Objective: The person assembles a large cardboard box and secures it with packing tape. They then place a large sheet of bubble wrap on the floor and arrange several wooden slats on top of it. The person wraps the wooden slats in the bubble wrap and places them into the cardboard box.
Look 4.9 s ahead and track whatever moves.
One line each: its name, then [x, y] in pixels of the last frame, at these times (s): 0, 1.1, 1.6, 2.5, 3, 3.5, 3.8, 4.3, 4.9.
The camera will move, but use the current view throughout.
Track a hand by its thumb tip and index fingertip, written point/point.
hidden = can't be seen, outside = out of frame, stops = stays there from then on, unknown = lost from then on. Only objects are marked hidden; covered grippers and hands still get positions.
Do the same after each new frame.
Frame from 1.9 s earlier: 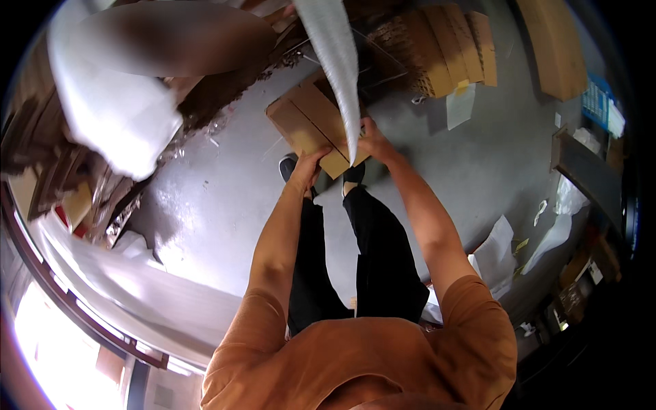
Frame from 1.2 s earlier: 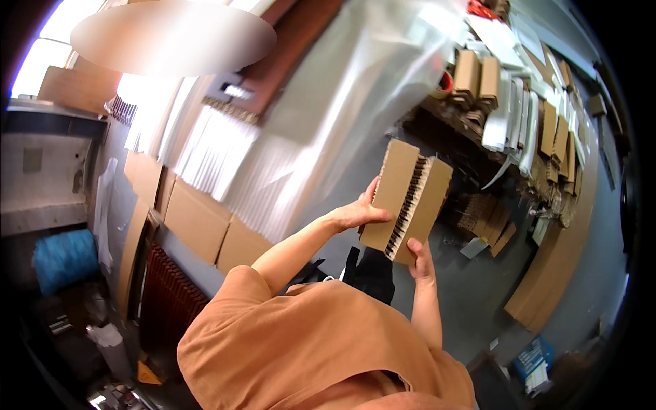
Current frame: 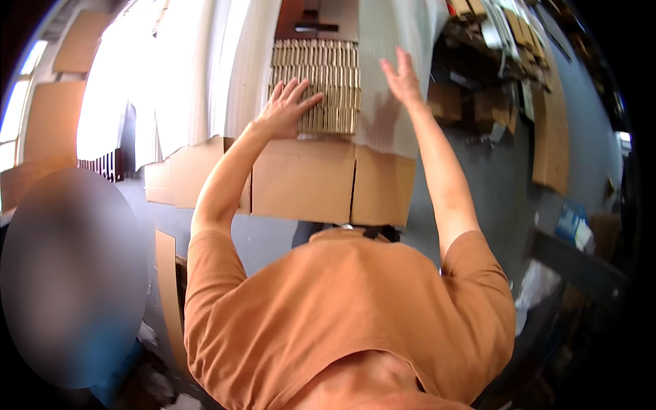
long white foam wrap sheet: [387, 82] [320, 34] outside stops
large white foam wrap sheet: [113, 92] [113, 92] [113, 92] [113, 92] [113, 92] [113, 92] [113, 92] [113, 92] [120, 110]
left hand: [293, 122]/[322, 91] [288, 115]/[293, 92] [281, 67]/[280, 42] [217, 261]/[221, 260] [193, 264]/[198, 264] [142, 234]/[146, 234] [131, 215]/[135, 214] [102, 182]/[106, 182] [107, 142]/[111, 142]
right hand: [382, 66]/[400, 52] [289, 100]/[283, 91] [337, 94]/[339, 75] [280, 122]/[283, 117] [176, 136]/[185, 138] [120, 151]/[125, 149] [114, 143]/[121, 142] [123, 129]/[136, 129] [116, 105]/[120, 106]

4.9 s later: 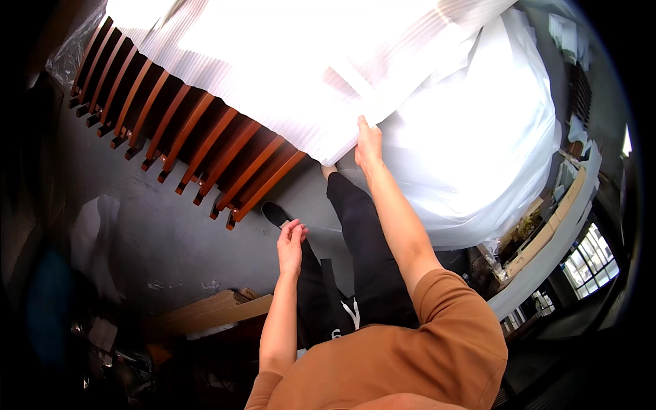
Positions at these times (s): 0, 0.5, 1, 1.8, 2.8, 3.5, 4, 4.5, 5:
large white foam wrap sheet: [308, 61] [391, 27] hidden hidden hidden hidden hidden hidden hidden
thin pale wooden strip: hidden hidden outside outside [162, 187] [73, 376] hidden hidden hidden
thin pale wooden strip: hidden hidden hidden outside [163, 173] [62, 344] hidden hidden hidden
long red-brown wooden rail: hidden hidden [381, 72] [381, 72] [381, 72] [381, 72] [381, 72] [332, 126] [371, 135]
left hand: [299, 226]/[300, 221] [366, 175]/[363, 168] unknown
right hand: [359, 119]/[354, 121] [411, 203]/[405, 214] [481, 176]/[455, 139] [448, 16]/[454, 7] [306, 246]/[280, 210] [271, 283]/[263, 243] [337, 219]/[338, 213] [324, 142]/[312, 144] [332, 183]/[305, 175]

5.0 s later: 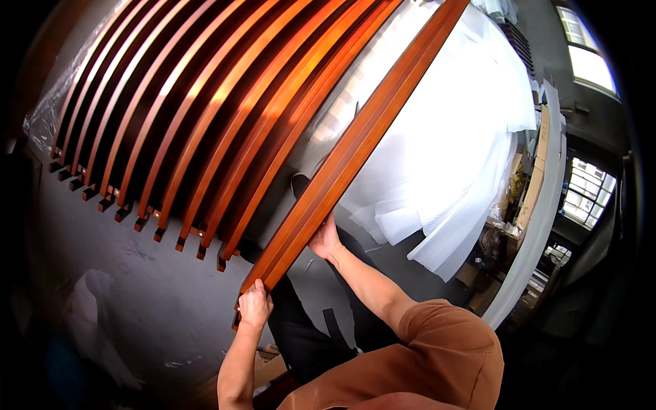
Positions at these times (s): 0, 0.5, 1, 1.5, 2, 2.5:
long red-brown wooden rail: [359, 143] [534, 85] [568, 48] hidden hidden hidden
left hand: [267, 294]/[261, 288] [375, 342]/[358, 340] [586, 127]/[578, 106] [463, 124]/[443, 106] [424, 46]/[401, 39] outside
right hand: [334, 204]/[305, 206] [415, 243]/[359, 236] [554, 151]/[550, 133] [577, 182]/[580, 159] [576, 110]/[566, 94] [542, 25]/[507, 11]

